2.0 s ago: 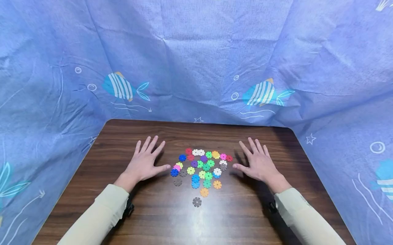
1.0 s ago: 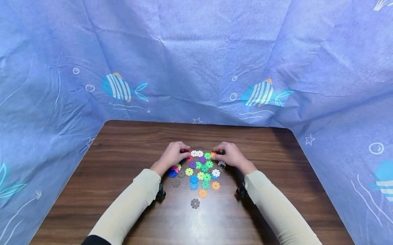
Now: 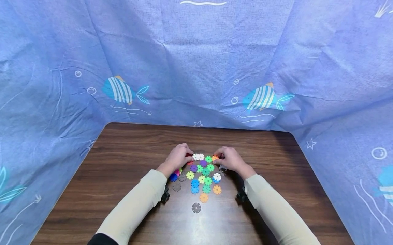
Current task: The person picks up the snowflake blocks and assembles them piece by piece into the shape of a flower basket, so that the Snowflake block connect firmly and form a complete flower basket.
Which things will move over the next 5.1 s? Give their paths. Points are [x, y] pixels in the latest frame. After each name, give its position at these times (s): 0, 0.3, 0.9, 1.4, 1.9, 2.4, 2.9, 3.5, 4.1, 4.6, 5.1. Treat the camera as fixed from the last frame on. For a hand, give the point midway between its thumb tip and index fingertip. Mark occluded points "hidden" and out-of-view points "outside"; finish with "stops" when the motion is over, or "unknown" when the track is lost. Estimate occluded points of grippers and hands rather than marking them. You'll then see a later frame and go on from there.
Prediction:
red snowflake block: [189, 155] [187, 153] [186, 152] [191, 148] [194, 149] [197, 150] [197, 151] [191, 145] [190, 144] [193, 147] [196, 148]
orange snowflake block: [215, 159] [215, 159] [216, 157] [206, 151] [203, 150] [203, 149] [202, 151] [197, 143] [194, 141] [197, 144] [199, 147]
bright green snowflake block: [208, 159] [208, 159] [208, 159] [208, 159] [208, 159] [208, 159] [208, 159] [208, 159] [209, 158] [205, 148] [203, 149]
left hand: [193, 157] [190, 153] [187, 151] [192, 149] [194, 149] [196, 151] [198, 151] [191, 146] [190, 145] [193, 148] [195, 149]
right hand: [214, 160] [214, 160] [217, 157] [208, 150] [207, 149] [207, 149] [205, 151] [207, 152] [210, 159] [207, 148] [204, 149]

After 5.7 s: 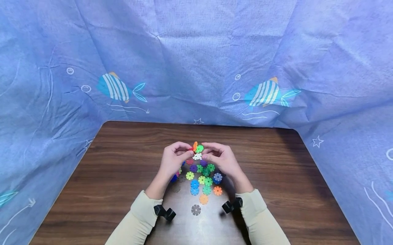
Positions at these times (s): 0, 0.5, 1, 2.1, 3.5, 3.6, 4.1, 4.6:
red snowflake block: [192, 149] [186, 147] [186, 149] [195, 154] [193, 159] [191, 158] [190, 157] [192, 155]
orange snowflake block: [195, 146] [185, 140] [184, 143] [191, 147] [186, 154] [184, 152] [181, 153] hidden
bright green snowflake block: [200, 148] [189, 142] [189, 142] [197, 147] [191, 152] [189, 150] stops
white snowflake block: [195, 157] [195, 157] [196, 156] [201, 151] [197, 153] [194, 151] [191, 150] [192, 148]
white snowflake block: [200, 157] [200, 157] [200, 157] [200, 157] [200, 157] [200, 157] [200, 157] [201, 148]
left hand: [193, 151] [184, 143] [186, 143] [194, 149] [193, 153] [192, 151] stops
right hand: [203, 152] [195, 156] [196, 157] [204, 151] [200, 152] [200, 151] [199, 158] [202, 147]

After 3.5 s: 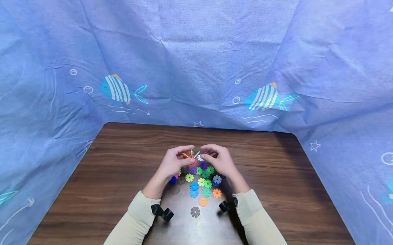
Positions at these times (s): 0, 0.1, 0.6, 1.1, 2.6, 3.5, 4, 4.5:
red snowflake block: [193, 161] [192, 159] [190, 158] [193, 156] [202, 164] [198, 157] [198, 155] [199, 159]
orange snowflake block: [186, 155] [184, 154] [181, 155] hidden hidden [192, 164] stops
white snowflake block: [200, 158] [200, 158] [200, 158] [201, 149] [203, 157] [197, 150] [195, 149] [198, 151]
yellow-green snowflake block: hidden hidden hidden [216, 162] hidden [215, 161] [215, 158] [207, 152]
right hand: [200, 153] [200, 153] [199, 160] [202, 149] [204, 156] [216, 161] [217, 159] [210, 151]

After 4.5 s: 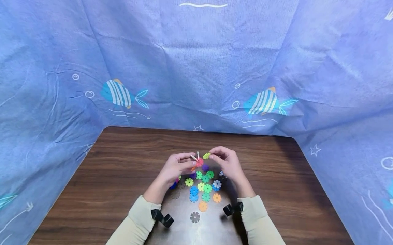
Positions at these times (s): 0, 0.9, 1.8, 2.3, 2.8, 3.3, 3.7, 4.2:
yellow-green snowflake block: [207, 156] [206, 159] [198, 151] [196, 150] [198, 151] [199, 153] [198, 153] [195, 152]
hot pink snowflake block: hidden hidden [223, 165] [222, 163] [206, 152] [203, 155] stops
right hand: [210, 155] [208, 158] [223, 167] [224, 163] [210, 152] [207, 154] [205, 155] [210, 153]

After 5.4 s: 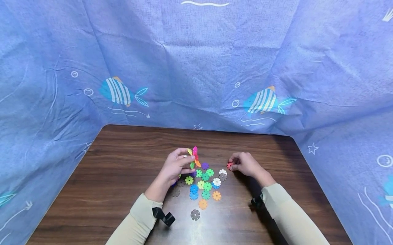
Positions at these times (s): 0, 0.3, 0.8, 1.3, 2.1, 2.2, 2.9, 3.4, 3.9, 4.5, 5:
red snowflake block: [230, 165] [227, 159] [206, 150] [203, 153] [203, 154] [203, 154] [202, 157] [202, 156] [194, 152] stops
purple snowflake block: [205, 166] [205, 166] [205, 166] [205, 166] [205, 166] [205, 166] [205, 166] [205, 166] [205, 166] [204, 165] [205, 151]
right hand: [230, 167] [227, 160] [208, 151] [206, 153] [204, 155] [204, 155] [204, 156] [203, 157] [206, 163] [205, 165] [207, 152]

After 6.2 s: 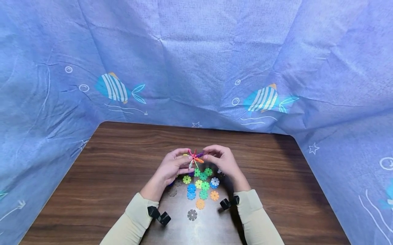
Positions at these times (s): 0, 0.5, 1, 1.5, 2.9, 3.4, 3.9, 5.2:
orange snowflake block: [200, 161] [196, 156] [196, 157] [197, 158] [197, 161] [195, 160] [191, 160] [192, 161]
bright green snowflake block: [196, 164] [193, 161] [193, 161] [195, 162] [195, 166] [191, 164] [187, 164] [187, 163]
white snowflake block: [191, 164] [188, 161] [188, 161] [189, 163] [190, 165] [186, 162] [182, 162] hidden
bright green snowflake block: [208, 171] [208, 171] [207, 171] [207, 149] [200, 152] [200, 152] [197, 154] [199, 157]
teal green snowflake block: [203, 176] [203, 176] [203, 176] [203, 176] [203, 176] [203, 176] [203, 176] [206, 147]
right hand: [204, 154] [209, 165] [207, 172] [208, 150] [202, 152] [202, 154] [201, 165] [208, 147]

